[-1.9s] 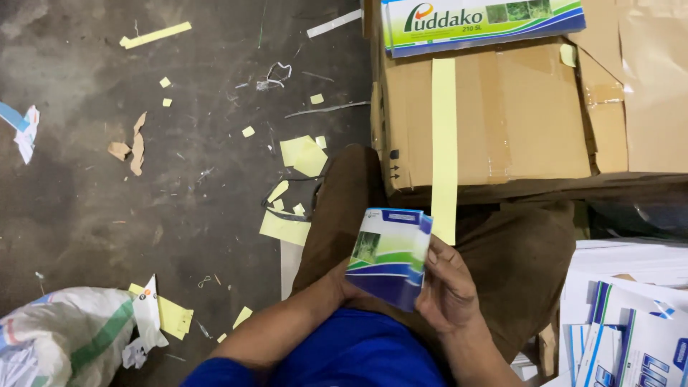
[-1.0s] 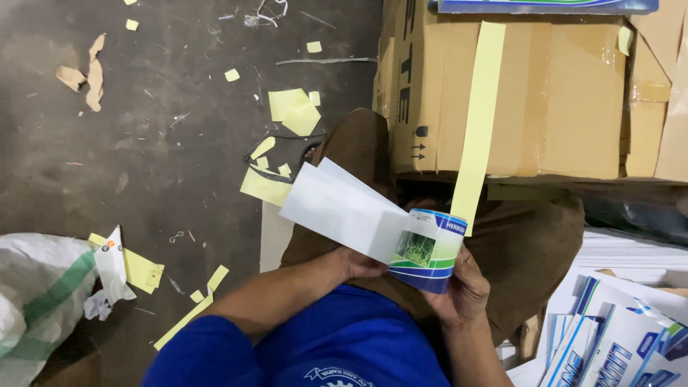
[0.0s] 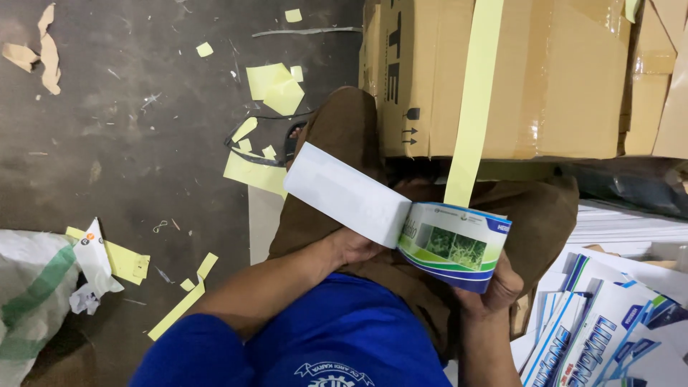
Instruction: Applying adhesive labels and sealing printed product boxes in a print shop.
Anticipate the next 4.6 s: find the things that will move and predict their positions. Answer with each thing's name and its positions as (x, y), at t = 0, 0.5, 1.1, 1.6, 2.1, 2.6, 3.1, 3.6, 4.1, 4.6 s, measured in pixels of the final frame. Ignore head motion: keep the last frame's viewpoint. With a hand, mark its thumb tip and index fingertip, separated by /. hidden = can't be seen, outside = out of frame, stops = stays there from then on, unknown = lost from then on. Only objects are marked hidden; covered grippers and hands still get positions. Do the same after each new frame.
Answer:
left hand: (398, 206)/(420, 194) (389, 216)/(404, 209) (402, 203)/(424, 192) (405, 211)/(418, 186) (389, 197)/(415, 187) (412, 211)/(428, 184) (392, 216)/(400, 209) (403, 208)/(424, 202) (368, 210)/(394, 210) (403, 210)/(421, 202)
right hand: (499, 258)/(471, 230) (539, 267)/(521, 242) (484, 254)/(462, 223) (469, 256)/(445, 229) (482, 249)/(461, 229) (521, 254)/(505, 244) (548, 256)/(530, 246) (508, 243)/(487, 224) (537, 244)/(511, 227) (503, 251)/(478, 222)

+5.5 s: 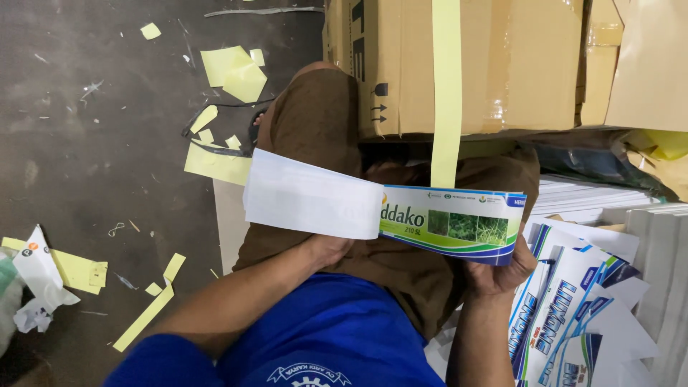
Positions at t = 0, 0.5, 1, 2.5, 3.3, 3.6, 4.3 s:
stack of Puddako printed labels: (387, 213) (388, 217) (384, 223) (380, 224) (398, 224) stops
left hand: (369, 215)/(373, 200) (375, 202)/(392, 194) (368, 193)/(394, 190) (370, 209)/(384, 202) (371, 205)/(386, 199) (366, 196)/(385, 186) (371, 206)/(388, 195)
right hand: (520, 232)/(509, 220) (461, 225)/(441, 210) (437, 236)/(414, 215) (444, 240)/(421, 217) (486, 233)/(468, 223) (491, 233)/(469, 223) (484, 231)/(466, 223)

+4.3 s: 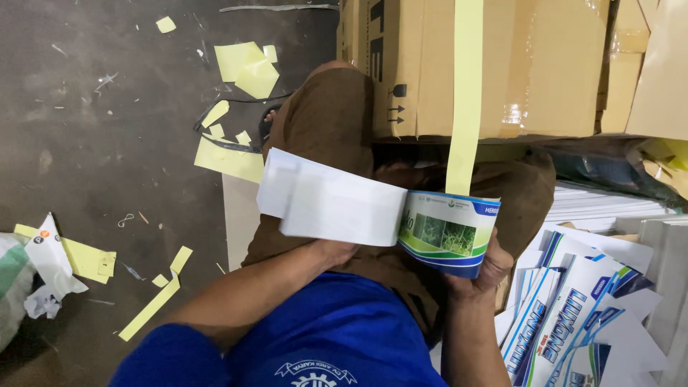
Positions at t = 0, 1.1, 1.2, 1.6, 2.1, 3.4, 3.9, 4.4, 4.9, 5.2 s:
stack of Puddako printed labels: (404, 219) (312, 194) (299, 184) (396, 213) (485, 97) (483, 60) (480, 62) (471, 57) (507, 65) (503, 66)
long yellow paper strip: (468, 84) (468, 84) (468, 84) (468, 84) (468, 84) (468, 84) (475, 117) (490, 117) (502, 120) (502, 120)
left hand: (381, 203)/(398, 192) (352, 255)/(358, 227) (351, 263)/(354, 232) (336, 157)/(337, 118) (411, 91)/(407, 57) (406, 57)/(389, 43) (408, 58)/(395, 46) (397, 58)/(389, 48) (410, 108)/(368, 32) (416, 111)/(396, 38)
right hand: (496, 232)/(478, 223) (480, 264)/(468, 171) (508, 246)/(444, 174) (558, 268)/(447, 209) (587, 178)/(611, 141) (602, 71)/(640, 46) (510, 140)/(497, 151) (511, 148)/(496, 153) (624, 118)/outside (614, 114)/(661, 77)

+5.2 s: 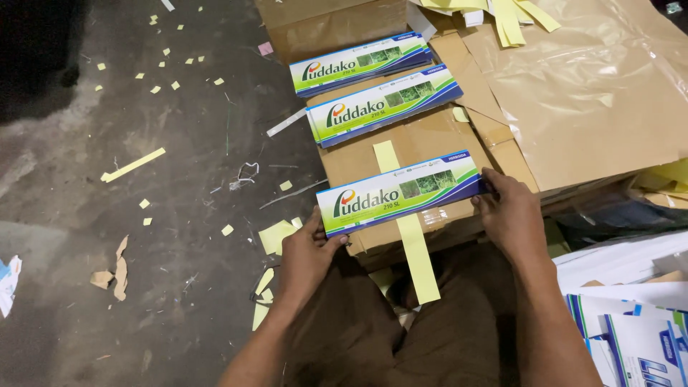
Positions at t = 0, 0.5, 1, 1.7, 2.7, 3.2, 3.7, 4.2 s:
long yellow paper strip: (409, 224) (409, 224) (407, 223) (406, 222) (410, 230) (414, 198) (407, 196) (408, 201)
left hand: (343, 237)/(320, 204) (344, 240)/(319, 208) (375, 171)/(380, 157) (399, 157)/(396, 151) (405, 213)/(405, 201) (403, 203)/(395, 195) (401, 194)/(390, 190) (401, 194)/(394, 189)
right hand: (476, 198)/(487, 169) (475, 196)/(486, 171) (426, 236)/(443, 238) (412, 233)/(421, 229) (424, 238)/(420, 231) (418, 197)/(420, 195) (411, 181)/(417, 167) (406, 182)/(405, 173)

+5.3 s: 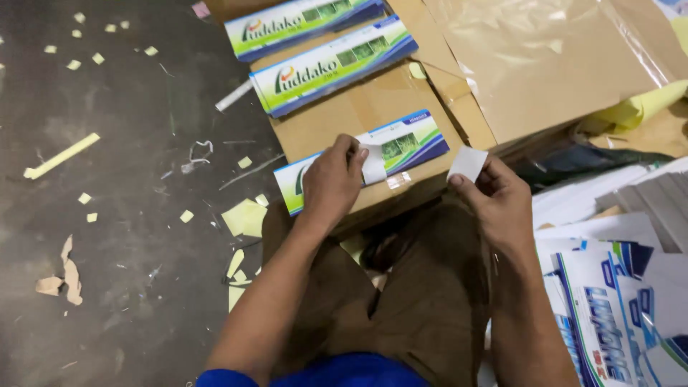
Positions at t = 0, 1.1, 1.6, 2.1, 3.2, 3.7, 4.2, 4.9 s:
long yellow paper strip: (372, 163) (376, 167) (375, 162) (370, 160) (375, 119) (385, 189) (374, 142) (373, 161)
small white paper piece: (467, 166) (466, 284) (376, 253) hidden hidden hidden hidden hidden
left hand: (367, 154)/(356, 154) (362, 153)/(354, 148) (364, 149)/(356, 144) (361, 145)/(354, 142) (361, 148)/(362, 135) (354, 114)/(342, 102) (368, 169)/(373, 158) (365, 154)/(356, 147)
right hand: (455, 178)/(460, 161) (480, 287)/(489, 276) (395, 180)/(396, 169) (372, 139)/(374, 130) (397, 184)/(392, 175) (407, 201)/(399, 195) (395, 184)/(390, 171) (374, 159)/(375, 144)

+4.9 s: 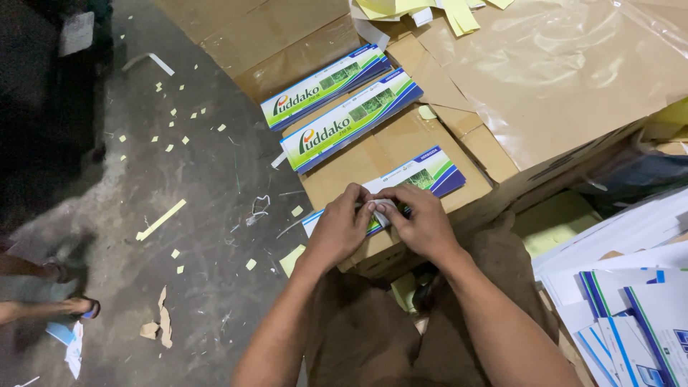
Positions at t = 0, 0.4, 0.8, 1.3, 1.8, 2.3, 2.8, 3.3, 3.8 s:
long yellow paper strip: (381, 209) (378, 210) (378, 210) (383, 215) (379, 210) (394, 220) (391, 224) (396, 226) (403, 235)
left hand: (373, 203)/(365, 196) (369, 202)/(363, 198) (371, 204)/(366, 197) (374, 208)/(371, 202) (374, 210)/(368, 209) (389, 218)/(384, 215) (372, 214)/(370, 213) (381, 234)/(385, 211) (388, 240)/(388, 215)
right hand: (380, 207)/(380, 193) (380, 208)/(380, 198) (382, 208)/(382, 198) (387, 210)/(385, 200) (387, 216)/(391, 209) (396, 223)/(399, 215) (413, 218)/(413, 210) (406, 229)/(403, 219) (399, 233)/(401, 225)

